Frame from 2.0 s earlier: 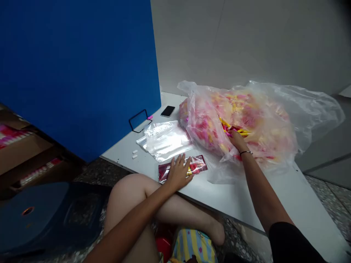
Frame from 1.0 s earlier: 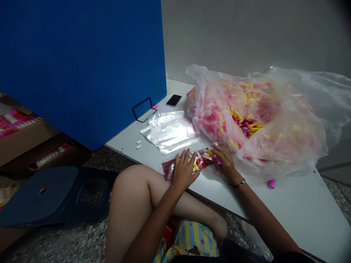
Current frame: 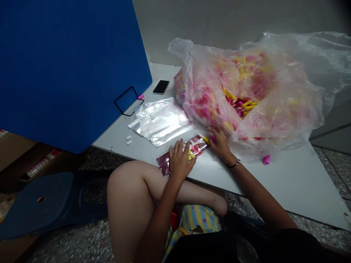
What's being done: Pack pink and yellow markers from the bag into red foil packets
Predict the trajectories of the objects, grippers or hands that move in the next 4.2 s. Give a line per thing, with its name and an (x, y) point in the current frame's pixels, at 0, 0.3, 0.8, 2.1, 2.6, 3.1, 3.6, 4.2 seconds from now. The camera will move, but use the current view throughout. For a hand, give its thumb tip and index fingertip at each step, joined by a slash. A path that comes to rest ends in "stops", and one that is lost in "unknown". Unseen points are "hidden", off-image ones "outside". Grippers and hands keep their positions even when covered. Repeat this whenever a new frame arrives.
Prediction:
pink marker: (213, 138) (212, 139) (210, 141) (202, 144) (202, 145) (202, 146) hidden hidden
left hand: (195, 156)/(189, 142) (198, 158)/(190, 141) (166, 149)/(167, 143) (173, 148)/(172, 143) (174, 148)/(173, 143) (175, 149)/(173, 143) stops
right hand: (212, 138)/(206, 131) (214, 137)/(209, 128) (213, 135)/(215, 131) (208, 138)/(205, 135) (205, 140)/(203, 132) (203, 141)/(200, 131) (202, 142)/(202, 130) (208, 139)/(205, 131)

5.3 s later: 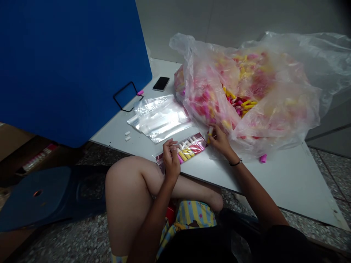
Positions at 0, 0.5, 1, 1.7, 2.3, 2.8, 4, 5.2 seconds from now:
dark red printed card: (182, 151) (183, 151) (182, 152) (182, 152) (192, 152) (209, 162) (201, 150) (223, 82)
clear packet of markers: (186, 150) (187, 151) (187, 151) (186, 152) (188, 157) (200, 182) (196, 165) (179, 162)
yellow marker: (210, 136) (210, 136) hidden hidden hidden hidden hidden (202, 151)
left hand: (174, 146)/(173, 141) (174, 146)/(173, 141) (174, 146)/(173, 141) (173, 148)/(173, 143) (174, 155)/(174, 149) (149, 161)/(151, 152) (158, 160)/(162, 154) (189, 163)/(161, 151)
right hand: (210, 137)/(208, 126) (211, 137)/(209, 125) (210, 138)/(206, 130) (200, 140)/(203, 143) (206, 145)/(204, 148) (219, 160)/(223, 166) (218, 145)/(218, 147) (276, 90)/(268, 68)

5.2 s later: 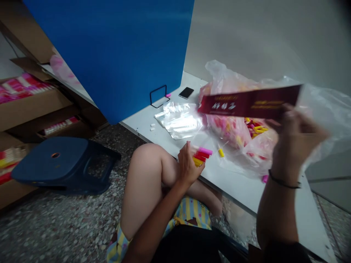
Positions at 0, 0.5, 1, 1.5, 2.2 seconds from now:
dark red printed card: (250, 103) (210, 143) stops
clear packet of markers: (199, 156) (201, 158) (216, 162) (217, 163) (221, 169)
left hand: (204, 160)/(188, 142) (210, 164)/(186, 142) (209, 160)/(208, 156) (212, 160)/(211, 154) (218, 167)/(218, 166)
right hand: (291, 117)/(287, 101) (214, 148)/(207, 148) (231, 155)/(221, 152) (232, 159)/(223, 155) (234, 177)/(222, 169)

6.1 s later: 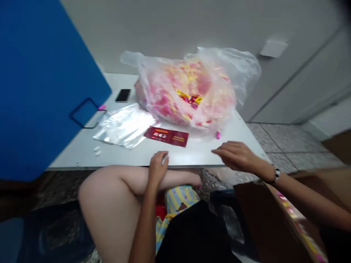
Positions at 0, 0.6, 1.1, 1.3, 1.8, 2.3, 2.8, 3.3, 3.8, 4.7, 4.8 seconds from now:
clear plastic sleeve: hidden hidden hidden hidden hidden (123, 131) (126, 131) (128, 135) (143, 141) (160, 144) (160, 145)
left hand: (167, 157)/(169, 154) (155, 163)/(160, 153) (159, 162)/(162, 154) (159, 162)/(162, 154) (157, 160)/(161, 153) (136, 139)/(135, 131) (130, 139)/(131, 137) (124, 146)/(128, 143) (128, 144)/(131, 146) (155, 149)/(153, 141) (155, 150)/(155, 142)
right hand: (222, 157)/(213, 156) (159, 161)/(159, 163) (157, 157)/(158, 160) unknown

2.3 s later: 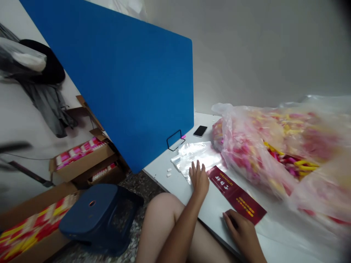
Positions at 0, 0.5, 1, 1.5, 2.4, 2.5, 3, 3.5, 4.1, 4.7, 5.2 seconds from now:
clear plastic sleeve: (196, 161) (198, 162) (200, 167) (215, 186) (231, 200) (231, 200) (233, 201) (233, 201) (232, 201) (232, 200) (236, 205)
left hand: (204, 175)/(205, 166) (199, 172)/(200, 170) (193, 177)/(197, 175) (200, 181)/(201, 184) (222, 201)/(223, 189) (222, 201)/(224, 191) (224, 203)/(227, 194) (224, 203)/(228, 195) (224, 203)/(228, 196) (224, 203)/(228, 196) (231, 214)/(232, 194)
right hand: (225, 215)/(224, 220) (225, 214)/(225, 220) (226, 213)/(225, 219) (228, 212)/(226, 211) (230, 211)/(225, 202) (231, 211)/(224, 203) (232, 211)/(225, 204) (232, 211)/(225, 204) (232, 211)/(225, 205) (232, 211)/(225, 205) (234, 211)/(233, 196)

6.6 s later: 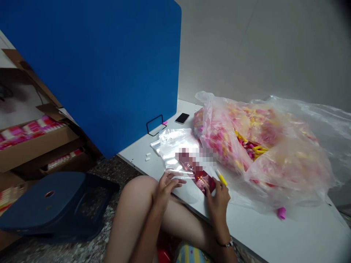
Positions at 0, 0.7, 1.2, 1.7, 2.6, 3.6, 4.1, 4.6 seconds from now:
dark red printed card: (197, 173) (184, 201) (202, 178) (234, 172) (223, 162) (206, 176) (204, 192) (186, 222)
clear plastic sleeve: (182, 168) (173, 195) (181, 208) (198, 212) (193, 204) (192, 211) (193, 211) (187, 219)
left hand: (179, 178)/(175, 174) (172, 173)/(168, 169) (186, 178)/(186, 185) (206, 199)/(208, 199) (193, 188)/(196, 178) (196, 192)/(195, 193) (199, 196)/(200, 194) (196, 191)/(199, 188)
right hand: (208, 185)/(212, 178) (191, 203)/(192, 186) (205, 172)/(204, 172) (250, 172)/(245, 174) (220, 170)/(219, 173) (215, 173)/(212, 174) (215, 173)/(215, 166) (205, 179)/(203, 181)

